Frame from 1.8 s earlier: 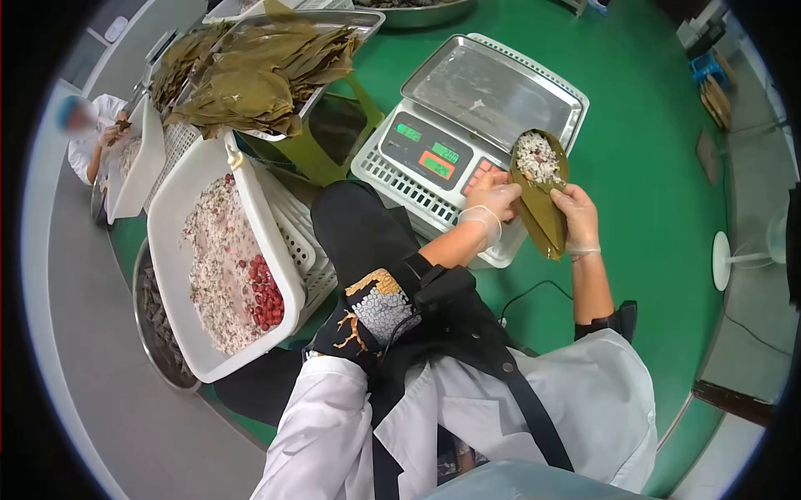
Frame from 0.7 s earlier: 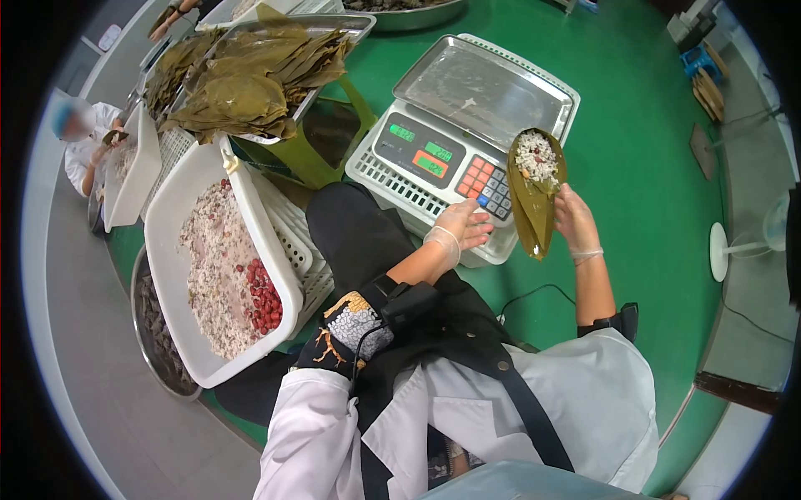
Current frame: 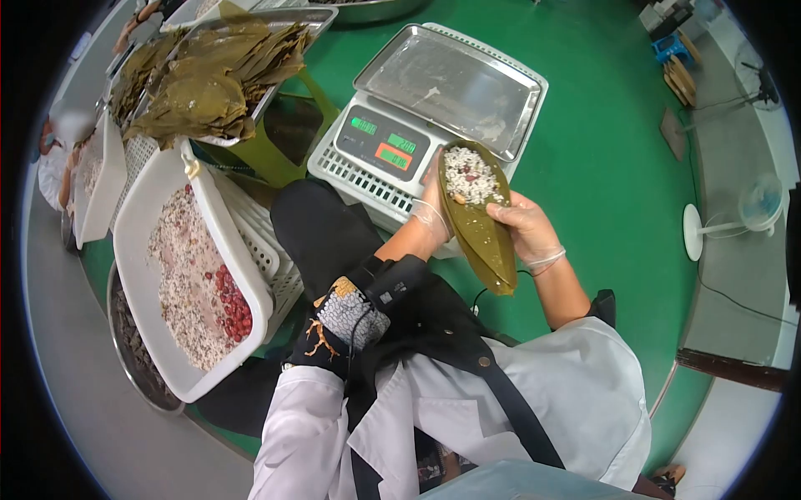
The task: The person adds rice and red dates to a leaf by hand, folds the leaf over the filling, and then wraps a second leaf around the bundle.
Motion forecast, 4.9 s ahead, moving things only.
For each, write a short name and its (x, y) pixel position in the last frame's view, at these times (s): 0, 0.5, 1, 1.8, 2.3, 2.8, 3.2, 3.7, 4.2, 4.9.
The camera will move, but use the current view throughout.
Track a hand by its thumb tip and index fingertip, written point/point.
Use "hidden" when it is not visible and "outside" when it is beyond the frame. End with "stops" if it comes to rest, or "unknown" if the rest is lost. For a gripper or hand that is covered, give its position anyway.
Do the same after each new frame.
bamboo leaf cone filled with rice: (477, 207) (341, 212) (208, 287) (178, 325) (180, 321) (184, 319) (181, 322) (178, 324) (177, 332) (175, 332)
left hand: (439, 150)/(476, 157) (281, 171)/(321, 155) (174, 262)/(180, 246) (151, 313)/(151, 290) (153, 310)/(152, 288) (156, 311)/(156, 285) (153, 315)/(156, 289) (154, 311)/(153, 294) stops
right hand: (492, 203)/(482, 191) (358, 199)/(360, 179) (188, 269)/(177, 271) (155, 322)/(153, 319) (142, 313)/(144, 311) (150, 317)/(154, 307) (155, 315)/(155, 312) (184, 314)/(171, 329) (187, 329)/(173, 341) (181, 336)/(172, 346)

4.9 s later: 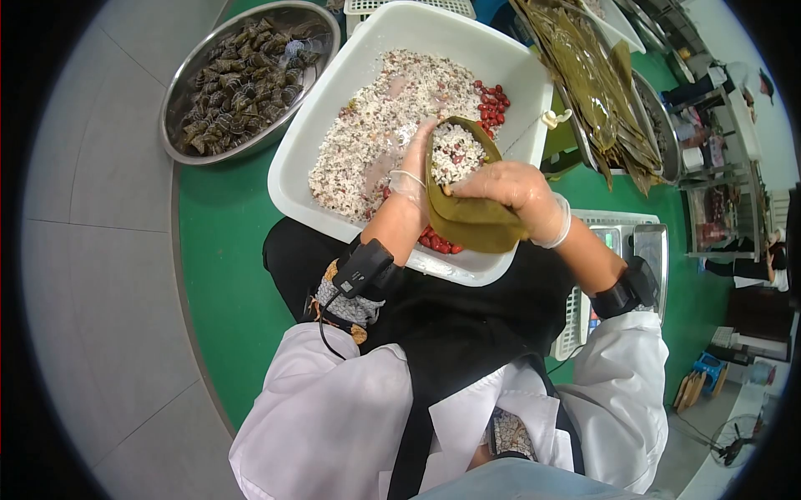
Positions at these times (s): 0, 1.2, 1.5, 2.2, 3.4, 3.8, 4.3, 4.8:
bamboo leaf cone filled with rice: (463, 182) (461, 169) (464, 142) (442, 128) (450, 129) (459, 131) stops
left hand: (435, 119)/(476, 125) (438, 113)/(471, 123) (444, 114)/(478, 115) (430, 121)/(449, 110) (445, 129)/(462, 118) (446, 125)/(461, 115) (450, 127)/(464, 114) (452, 131)/(460, 121)
right hand: (483, 203)/(461, 192) (487, 183)/(480, 163) (483, 146)/(477, 128) (464, 114)/(474, 102) (462, 138)/(472, 111) (471, 136)/(474, 109) unknown

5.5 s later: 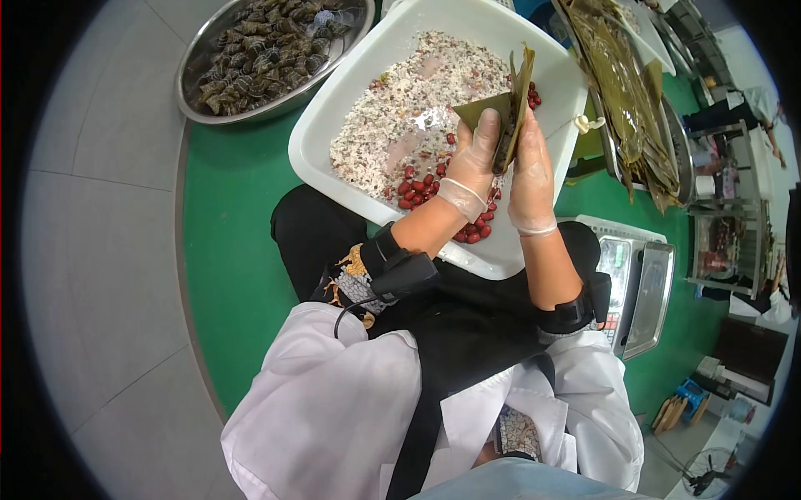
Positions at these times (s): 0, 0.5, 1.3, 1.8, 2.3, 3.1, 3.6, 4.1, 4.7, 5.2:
bamboo leaf cone filled with rice: (503, 116) (509, 117) (523, 121) (522, 114) (510, 120) (519, 130) (517, 138) (490, 124) (524, 133) (523, 132)
left hand: (494, 112)/(495, 103) (504, 123)/(499, 108) (499, 124)/(523, 112) (493, 111)/(524, 116) (496, 120)/(511, 122) (499, 117)/(502, 110) (506, 121)/(519, 127) (478, 113)/(498, 118) (495, 116)/(519, 119) (493, 116)/(524, 127)
right hand: (538, 120)/(515, 98) (535, 126)/(521, 101) (518, 129)/(535, 103) (519, 128)/(537, 99) (510, 134)/(521, 106) (526, 125)/(509, 118) (521, 126)/(507, 136) (547, 159)/(560, 133) (541, 175)/(551, 158) (537, 172)/(547, 159)

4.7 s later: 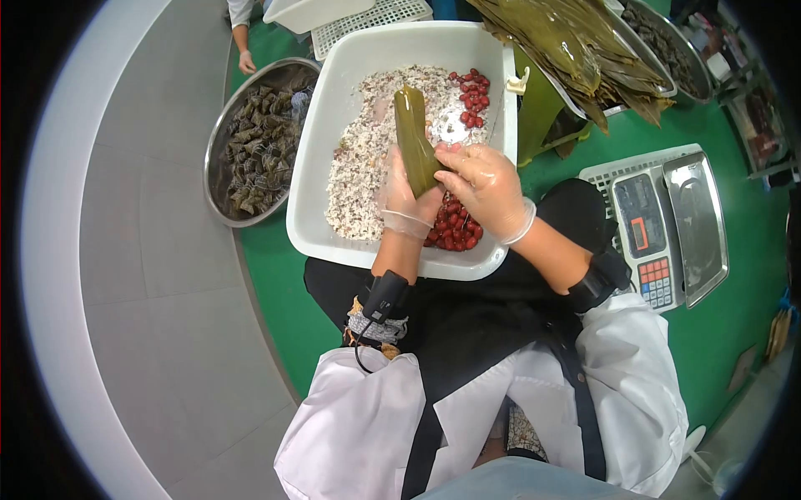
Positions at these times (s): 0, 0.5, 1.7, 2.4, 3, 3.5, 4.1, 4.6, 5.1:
bamboo leaf cone filled with rice: (418, 147) (419, 146) (418, 151) (439, 151) (421, 161) (439, 206) stops
left hand: (396, 145)/(421, 133) (387, 149)/(428, 136) (403, 150)/(434, 135) (408, 147)/(445, 138) (378, 151)/(424, 132) (384, 153)/(417, 144) (386, 153)/(424, 140) (386, 153)/(428, 136) (394, 151)/(431, 137)
right hand: (443, 177)/(442, 157) (446, 174)/(450, 156) (439, 181)/(455, 134) (439, 138)/(435, 125) (432, 164)/(424, 140) (485, 167)/(476, 157) (444, 171)/(442, 152) (441, 176)/(433, 160) (437, 177)/(437, 160)

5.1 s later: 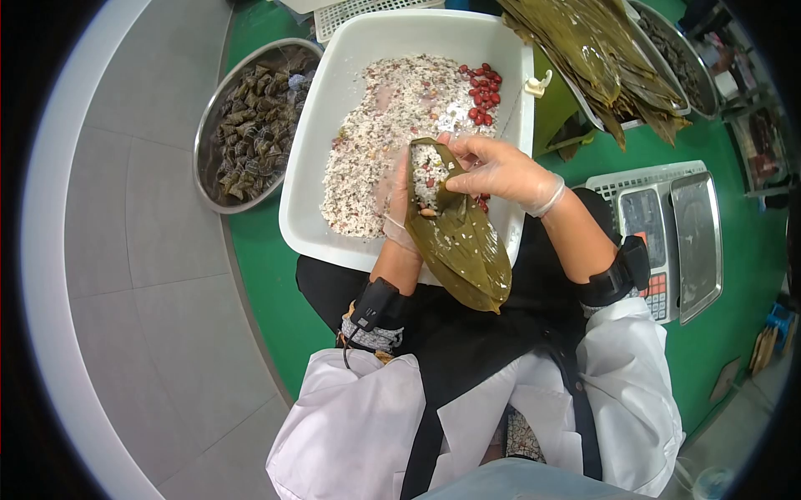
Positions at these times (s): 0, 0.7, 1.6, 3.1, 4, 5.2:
right hand: (452, 182)/(452, 163) (453, 174)/(459, 153) (443, 145)/(448, 138) (499, 182)/(478, 175) (500, 181)/(495, 168) (472, 226)/(441, 231)

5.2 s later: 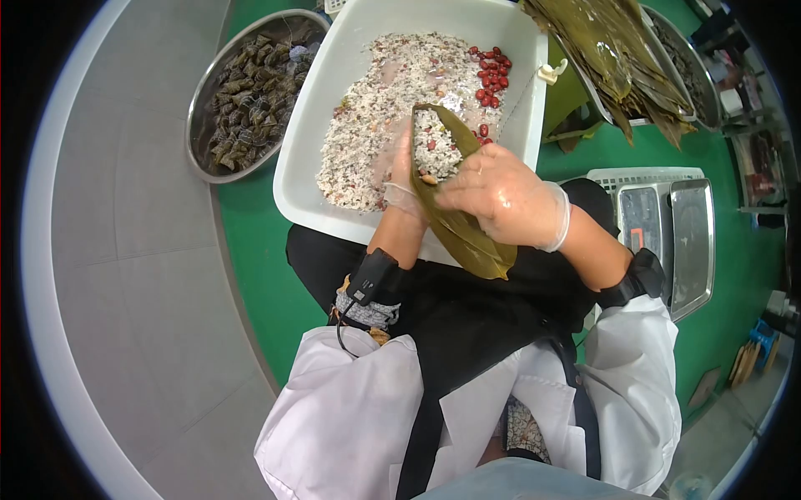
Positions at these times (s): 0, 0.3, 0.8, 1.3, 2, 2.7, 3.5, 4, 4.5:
bamboo leaf cone filled with rice: (451, 185) (452, 186) (451, 187) (450, 188) (451, 177) (440, 134) (427, 128) (422, 127) (421, 126)
left hand: (409, 118)/(453, 110) (405, 120)/(444, 110) (406, 122)/(443, 113) (407, 118)/(450, 110) (404, 117)/(456, 113) (419, 128)/(447, 115) (416, 127)/(434, 112) (412, 131)/(431, 115) (401, 132)/(425, 114)
right hand: (482, 201)/(450, 203) (514, 163)/(485, 147) (481, 202)/(459, 191) (477, 206)/(455, 195) (473, 198)/(455, 190) (450, 138)/(464, 130) (438, 108)/(457, 99) (432, 128)/(441, 126) (438, 172)/(439, 144)

